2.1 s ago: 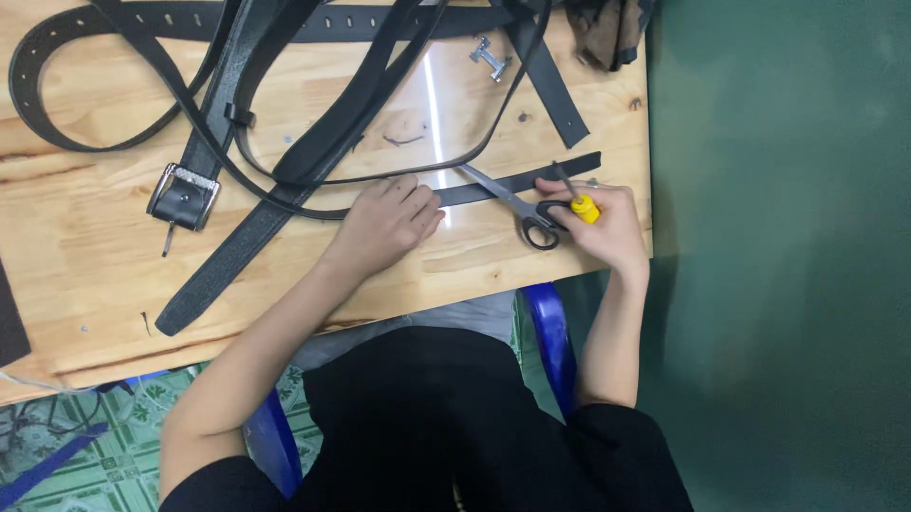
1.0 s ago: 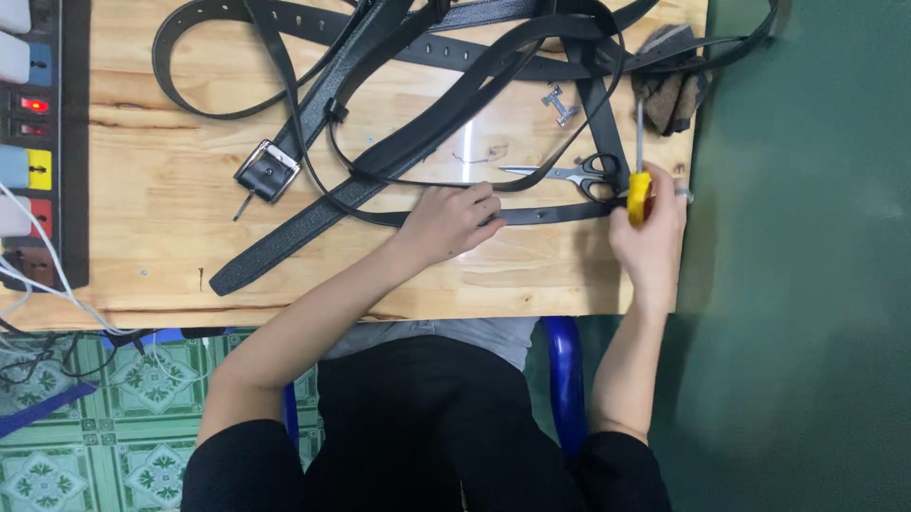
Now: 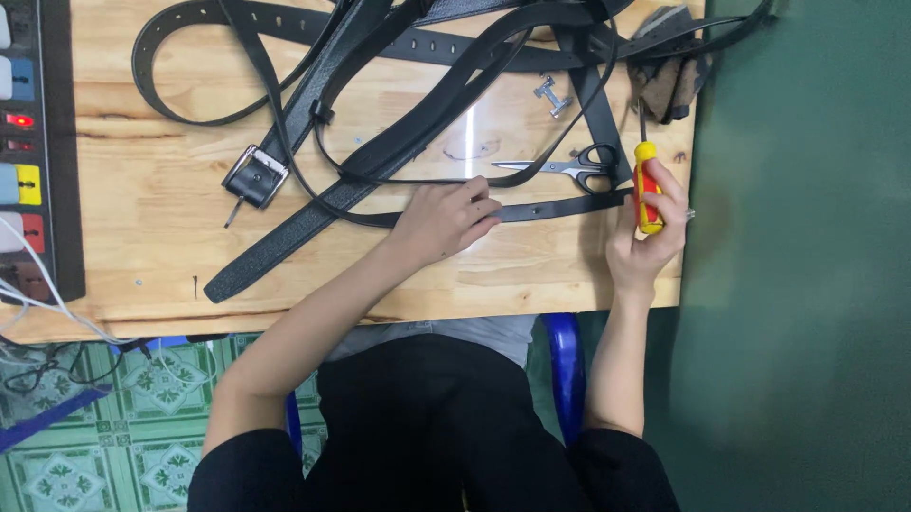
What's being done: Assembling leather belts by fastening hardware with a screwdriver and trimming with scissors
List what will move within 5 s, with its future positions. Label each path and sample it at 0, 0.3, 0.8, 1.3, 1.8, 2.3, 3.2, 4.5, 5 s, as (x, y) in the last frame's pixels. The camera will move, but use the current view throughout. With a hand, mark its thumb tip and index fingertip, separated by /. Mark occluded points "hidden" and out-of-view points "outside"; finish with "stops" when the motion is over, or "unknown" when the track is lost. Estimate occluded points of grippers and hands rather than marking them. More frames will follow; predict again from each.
yellow and red screwdriver: (646, 178) (633, 169) (645, 170) (643, 170) (643, 170) (643, 170) (643, 170) (643, 233) (624, 219)
left hand: (498, 219)/(488, 212) (501, 227)/(488, 210) (492, 227)/(477, 211) (487, 226)/(480, 208) (488, 226)/(477, 210) (487, 226)/(476, 210) (474, 174)/(486, 169) (494, 216)/(507, 199) (493, 217)/(507, 216)
right hand: (630, 188)/(643, 199) (622, 197)/(614, 209) (629, 204)/(621, 198) (546, 80)/(562, 82) (544, 72)/(547, 76) (534, 62)/(534, 71) (480, 179)/(487, 144) (727, 237)/(695, 214) (708, 234)/(677, 208)

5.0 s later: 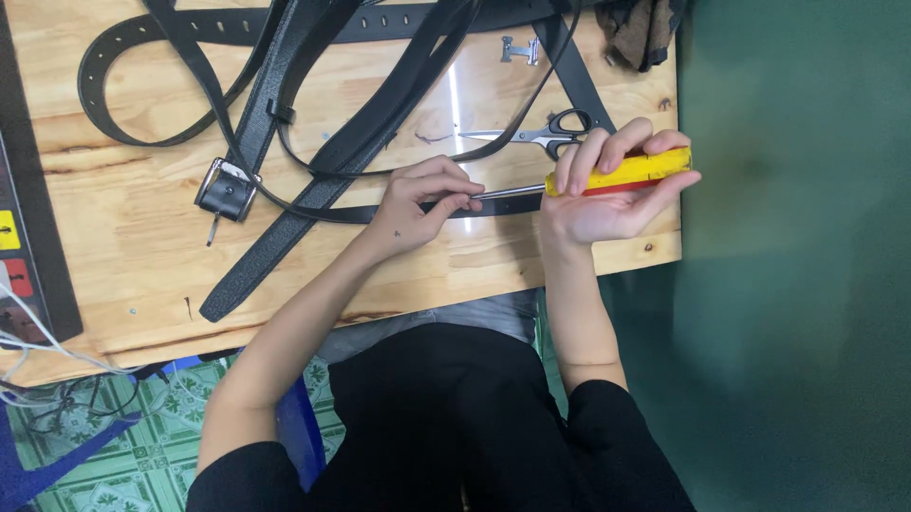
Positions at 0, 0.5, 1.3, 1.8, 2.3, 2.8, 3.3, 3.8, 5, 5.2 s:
yellow and red screwdriver: (605, 176) (600, 153) (590, 133) (581, 118) (586, 112) (582, 104) (580, 107) (580, 110) (573, 109) (573, 120)
tiny metal screw: (474, 198) (467, 190) (466, 183) (463, 173) (461, 165) (458, 162) (458, 163) (462, 166) (449, 155) (447, 156)
left hand: (471, 195)/(484, 191) (461, 190)/(474, 184) (463, 186)/(476, 175) (455, 178)/(470, 167) (447, 169)/(465, 164) (443, 164)/(463, 157) (447, 167)/(462, 156) (453, 170)/(466, 161) (439, 158)/(452, 146) (438, 160)/(449, 147)
right hand: (694, 178)/(657, 155) (694, 146)/(653, 122) (685, 114)/(644, 96) (644, 102)/(636, 70) (651, 98)/(645, 69) (647, 84)/(634, 59) (640, 87)/(631, 61) (647, 78)/(616, 80) (626, 84)/(625, 60) (624, 104)/(628, 64)

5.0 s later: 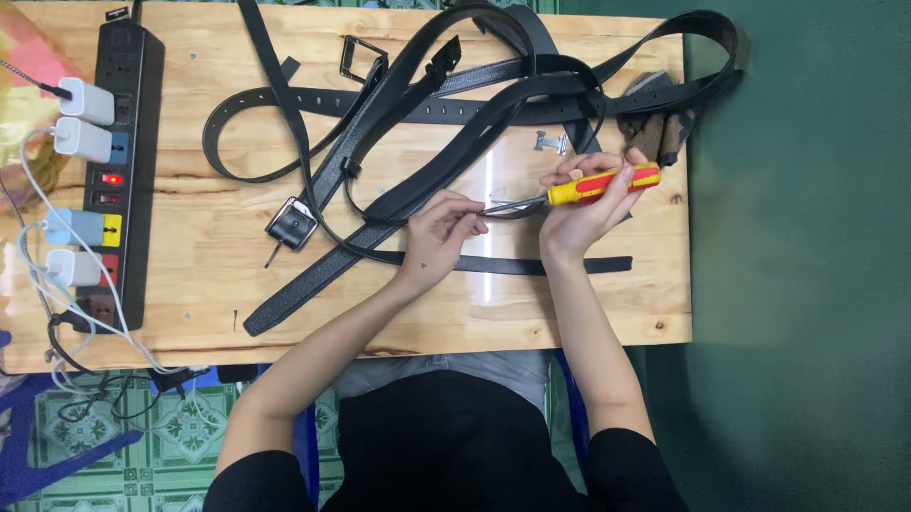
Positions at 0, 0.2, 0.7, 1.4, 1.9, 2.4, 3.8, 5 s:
yellow and red screwdriver: (588, 188) (587, 195) (619, 215) (630, 276) (600, 260) (584, 258) (614, 246) (622, 244)
narrow black leather strap: (350, 247) (350, 247) (350, 247) (359, 245) (364, 239) stops
tiny metal screw: (481, 212) (479, 213) (500, 222) (545, 259) (536, 251) (533, 250) (528, 249) (522, 251)
left hand: (472, 214)/(484, 205) (471, 215)/(482, 206) (496, 234)/(494, 209) (518, 265)/(517, 259) (523, 256)/(510, 259) (522, 256)/(508, 257) (522, 259)/(525, 241) (519, 251)/(521, 249)
right hand: (631, 171)/(632, 154) (628, 186)/(633, 157) (645, 204)/(636, 192) (640, 278)/(647, 261) (595, 261)/(610, 241) (566, 259)/(581, 238) (620, 239)/(624, 228) (657, 242)/(647, 223)

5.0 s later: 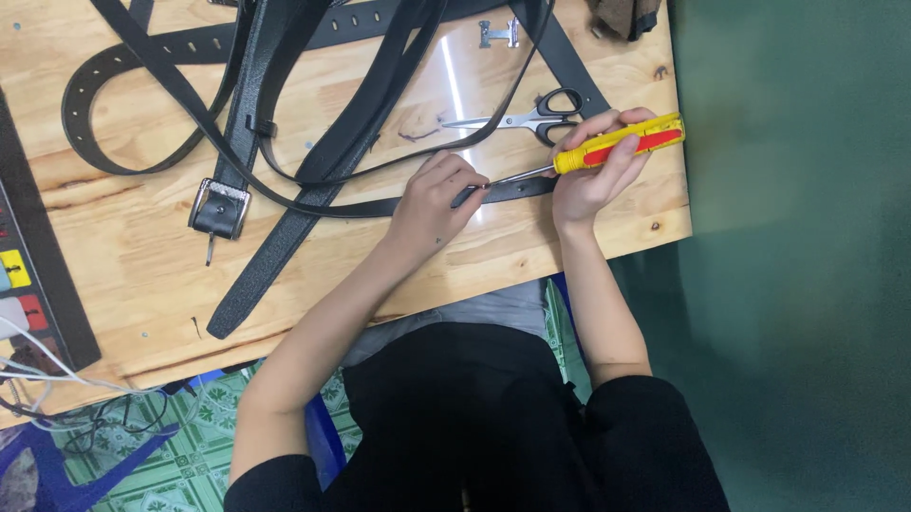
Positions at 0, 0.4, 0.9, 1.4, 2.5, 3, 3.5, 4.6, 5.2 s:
yellow and red screwdriver: (601, 151) (603, 154) (599, 155) (587, 140) (573, 147) (638, 138) (642, 100) (579, 152) (569, 160)
tiny metal screw: (485, 185) (485, 183) (482, 187) (474, 182) (496, 180) (524, 167) (526, 172) (500, 179) (497, 177)
left hand: (482, 186)/(484, 183) (484, 186)/(483, 183) (481, 189)/(478, 188) (470, 186)/(471, 183) (477, 191)/(487, 170) (478, 189)/(484, 177) (478, 194)/(515, 173) (479, 189)/(492, 185) (479, 189)/(487, 188)
right hand: (642, 141)/(627, 118) (644, 151)/(630, 124) (632, 149)/(618, 126) (510, 170)/(545, 119) (511, 166)/(512, 169) (556, 147)/(565, 148) (569, 136)/(579, 137) (516, 163)/(524, 165) (505, 167)/(507, 170)

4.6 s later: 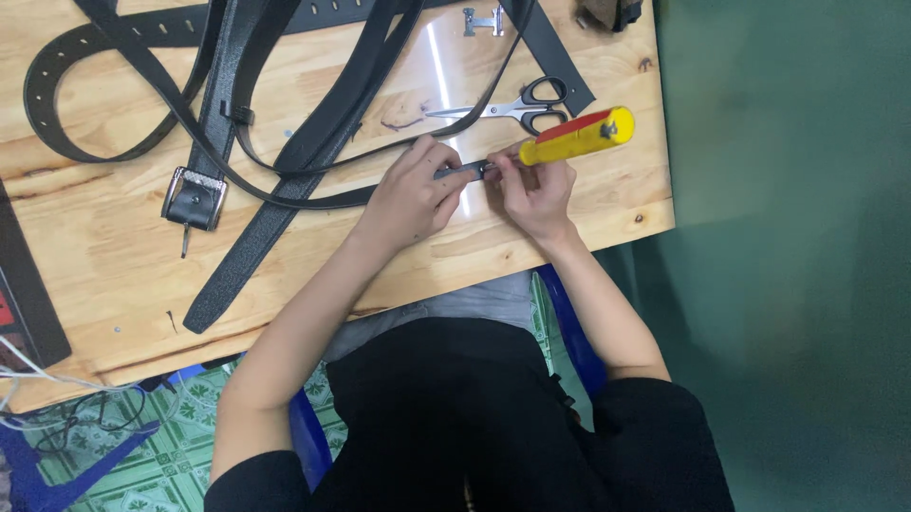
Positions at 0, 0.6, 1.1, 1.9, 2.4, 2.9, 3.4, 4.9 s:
yellow and red screwdriver: (564, 142) (553, 150) (529, 169) (521, 182) (495, 184) (472, 185) (465, 178) (469, 175)
left hand: (462, 179)/(476, 176) (463, 179)/(471, 178) (468, 189)/(486, 145) (477, 182)/(480, 170) (472, 183)/(477, 173) (457, 195)/(448, 172) (453, 193)/(439, 177) (467, 197)/(452, 172)
right hand: (500, 153)/(508, 155) (489, 157)/(491, 160) (480, 163)/(486, 174) (486, 173)/(597, 124) (506, 178)/(482, 169) (534, 176)/(518, 184) (532, 162)/(531, 198) (532, 183)/(519, 173)

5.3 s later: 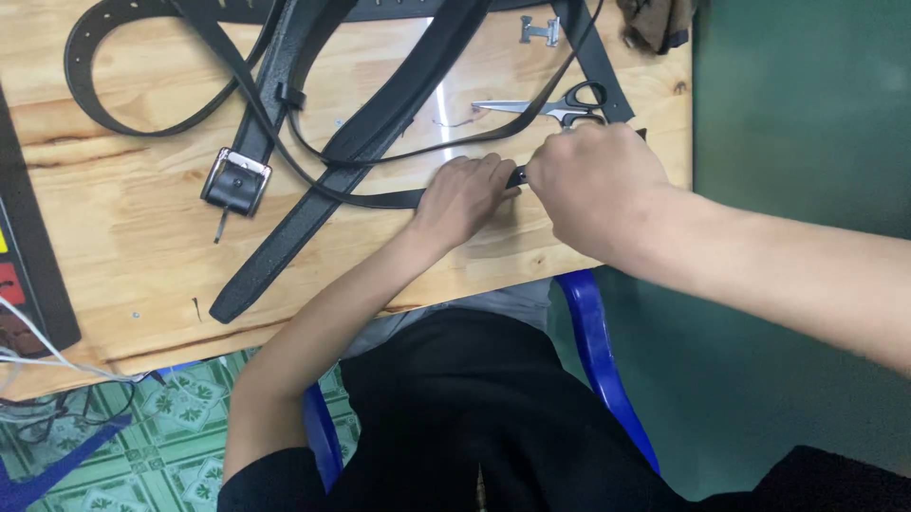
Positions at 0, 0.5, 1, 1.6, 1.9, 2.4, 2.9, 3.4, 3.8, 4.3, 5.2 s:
yellow and red screwdriver: (524, 175) (525, 178) (551, 189) (544, 178) (544, 179) (606, 191) (598, 179) (614, 189) (611, 193) (613, 175) (603, 172)
left hand: (518, 194)/(505, 172) (513, 193)/(509, 171) (512, 196)/(505, 171) (511, 197)/(500, 180) (509, 182)/(495, 180) (516, 192)/(520, 164) (519, 190)/(516, 176) (532, 185)/(519, 165) stops
right hand: (577, 193)/(570, 189) (592, 170)/(574, 181) (576, 229)/(582, 188) (577, 179)/(577, 170) (495, 162)/(522, 148) (621, 197)/(568, 208) (547, 210)/(567, 193) (618, 211)/(614, 164) (613, 221)/(627, 181) (569, 181)/(590, 183) (584, 189)/(649, 150)

